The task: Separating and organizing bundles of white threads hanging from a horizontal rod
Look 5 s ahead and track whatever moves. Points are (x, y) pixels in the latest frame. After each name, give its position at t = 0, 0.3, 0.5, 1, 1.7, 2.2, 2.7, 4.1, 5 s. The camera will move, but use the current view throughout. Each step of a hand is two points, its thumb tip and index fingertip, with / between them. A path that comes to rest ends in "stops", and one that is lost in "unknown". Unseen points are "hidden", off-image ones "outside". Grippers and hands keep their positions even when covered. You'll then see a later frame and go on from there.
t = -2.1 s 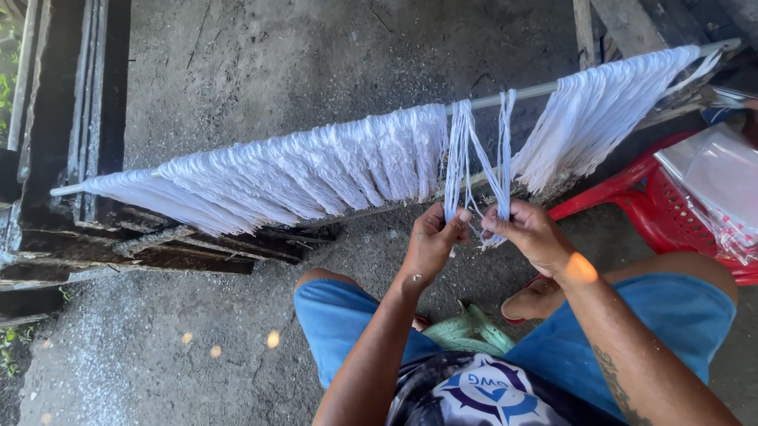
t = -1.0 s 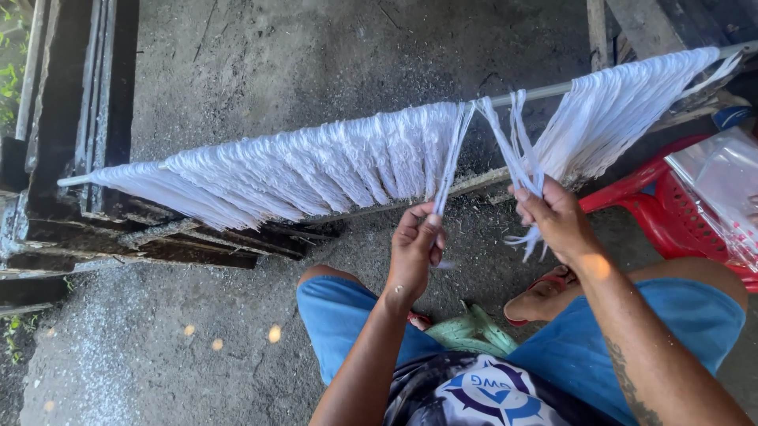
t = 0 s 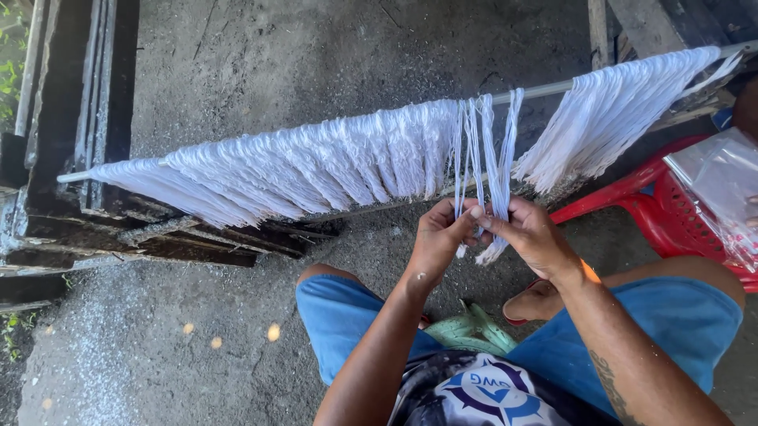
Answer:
bundle of white threads: (488, 163) (502, 156) (504, 154) (487, 162) (498, 160) (488, 157) (509, 159) (439, 142) (491, 153)
left hand: (480, 209)/(480, 205) (454, 207)/(459, 209) (458, 217)/(459, 215) (465, 223)/(463, 224) (453, 202)/(462, 203) (447, 226)/(446, 222) (430, 223)/(432, 226) (435, 119)/(440, 100) (458, 155)/(459, 125)
right hand: (477, 218)/(481, 214) (512, 204)/(513, 205) (510, 201)/(509, 204) (475, 211)/(474, 211) (500, 201)/(498, 202) (475, 202)/(471, 209) (509, 197)/(511, 207) (451, 131)/(448, 120) (478, 202)/(473, 202)

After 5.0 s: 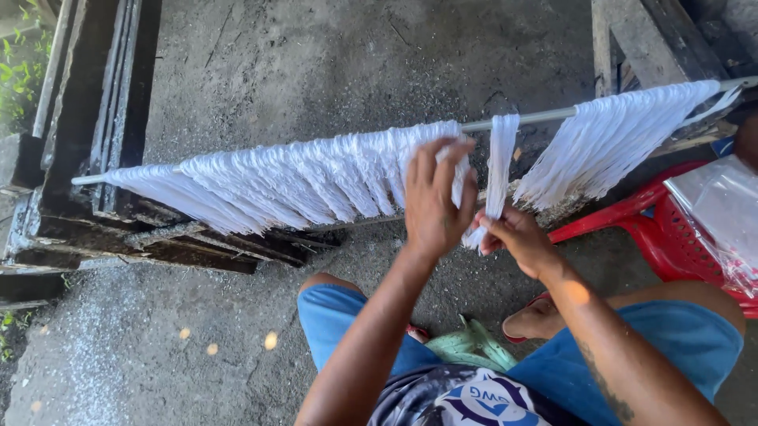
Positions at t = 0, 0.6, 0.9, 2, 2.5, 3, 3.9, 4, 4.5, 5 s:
bundle of white threads: (499, 172) (511, 182) (507, 194) (528, 165) (535, 188) (533, 179) (523, 180) (522, 182) (522, 183) (509, 184)
left hand: (469, 174)/(471, 145) (475, 201)/(477, 187) (472, 185)/(479, 177) (513, 172)/(509, 151) (482, 204)/(489, 193) (527, 217)/(530, 214) (508, 219)/(507, 218) (525, 222)/(520, 214) (528, 229)/(524, 235) (506, 233)/(503, 234)
right hand: (485, 219)/(480, 219) (513, 254)/(507, 261) (514, 251)/(492, 257) (515, 200)/(509, 207) (525, 247)/(514, 256) (521, 233)/(512, 245) (522, 258)/(514, 271) (512, 268)/(507, 285) (524, 231)/(516, 225) (555, 230)/(551, 233)

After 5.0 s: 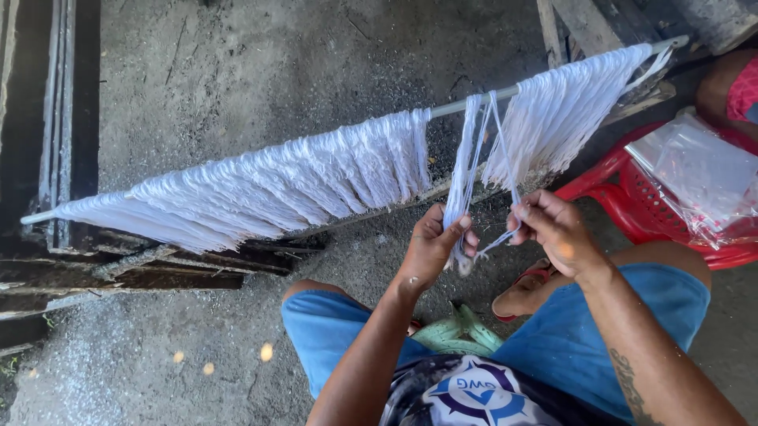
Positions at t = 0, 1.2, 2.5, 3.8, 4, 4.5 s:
left hand: (469, 218)/(468, 219) (482, 227)/(476, 236) (433, 223)/(438, 228) (432, 238)/(436, 240) (431, 243)/(438, 249) (439, 244)/(445, 249)
right hand: (518, 208)/(515, 211) (489, 208)/(482, 207) (505, 197)/(506, 212) (511, 216)/(511, 217) (502, 199)/(507, 211) (478, 221)/(479, 233)

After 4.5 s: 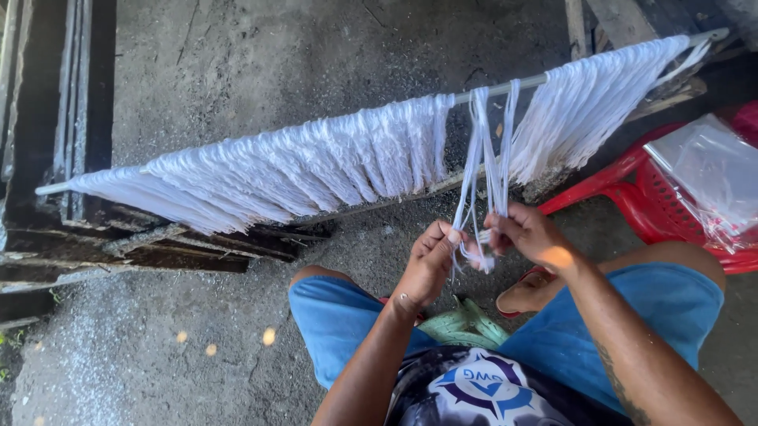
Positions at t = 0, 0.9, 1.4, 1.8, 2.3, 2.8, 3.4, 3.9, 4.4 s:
bundle of white threads: (488, 163) (499, 159) (484, 162) (506, 155) (494, 160) (487, 162) (489, 173) hidden hidden
bundle of white threads: hidden hidden hidden hidden hidden hidden hidden (439, 134) (466, 125)
left hand: (455, 234)/(460, 239) (450, 221)/(452, 225) (472, 230)/(465, 227) (447, 231)/(444, 229) (461, 238)/(456, 238) (465, 237)/(460, 231) (480, 267)/(482, 273) (426, 153)/(426, 146) (419, 114)/(424, 103)
right hand: (493, 214)/(494, 226) (507, 206)/(505, 213) (473, 218)/(472, 218) (521, 200)/(520, 204) (489, 214)/(487, 213) (476, 218)/(475, 215) (493, 225)/(479, 236) (518, 203)/(517, 193) (478, 107)/(472, 107)

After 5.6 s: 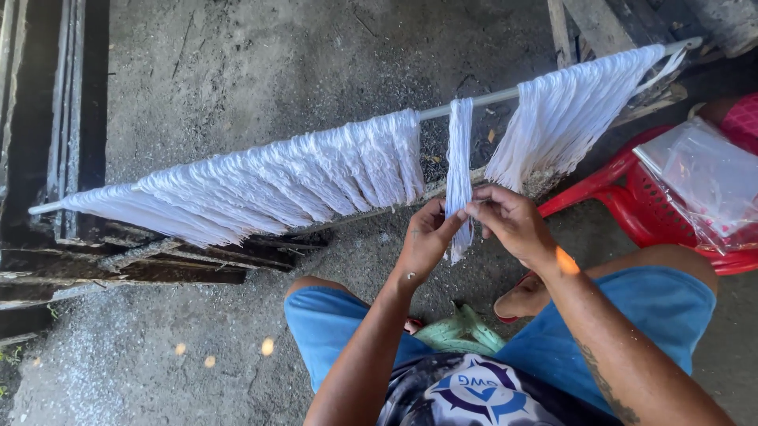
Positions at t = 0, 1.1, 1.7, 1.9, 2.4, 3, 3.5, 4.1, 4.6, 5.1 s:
left hand: (463, 210)/(461, 212) (477, 211)/(470, 205) (468, 211)/(468, 219) (451, 214)/(455, 213) (473, 215)/(478, 213) (465, 222)/(459, 222) (447, 214)/(448, 215) (446, 223)/(450, 224) (424, 215)/(431, 214) (434, 220)/(437, 221)
right hand: (473, 206)/(470, 201) (474, 258)/(468, 269) (488, 206)/(485, 206) (515, 204)/(511, 210) (487, 278)/(483, 277) (462, 212)/(465, 212) (498, 199)/(488, 201) (446, 215)/(447, 213) (484, 196)/(470, 197) (455, 213)/(457, 208)

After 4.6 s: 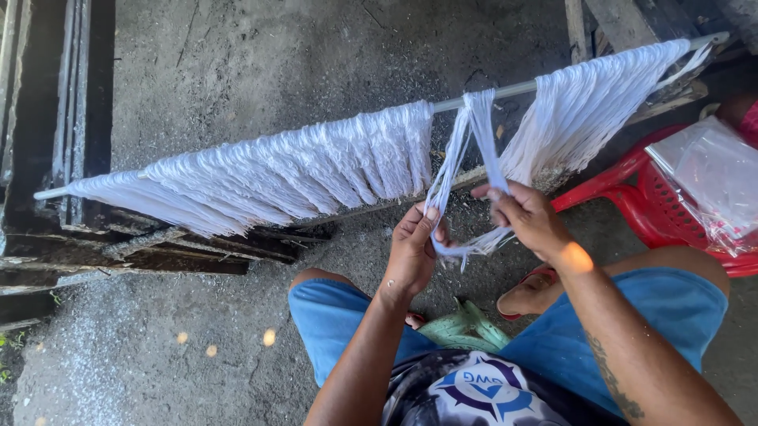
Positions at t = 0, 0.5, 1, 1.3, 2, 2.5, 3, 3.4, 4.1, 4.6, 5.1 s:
bundle of white threads: (474, 151) (477, 160) (490, 143) (468, 166) (474, 157) (485, 146) (478, 160) (474, 159) (485, 152) (480, 162) (485, 164)
left hand: (435, 210)/(441, 209) (444, 216)/(448, 217) (437, 215)/(445, 219) (454, 220)/(452, 221) (453, 224)/(448, 227) (440, 224)/(440, 229) (447, 220)/(454, 224) (450, 225)/(458, 226) (444, 229)/(451, 226) (463, 235)/(462, 235) (446, 215)/(453, 217)
right hand: (496, 193)/(481, 193) (467, 209)/(469, 203) (517, 182)/(511, 197) (455, 215)/(456, 216) (475, 208)/(469, 207) (504, 195)/(494, 195) (463, 212)/(463, 210) (452, 217)/(453, 216) (488, 207)/(480, 206) (469, 224)/(472, 229) (487, 222)/(488, 225)

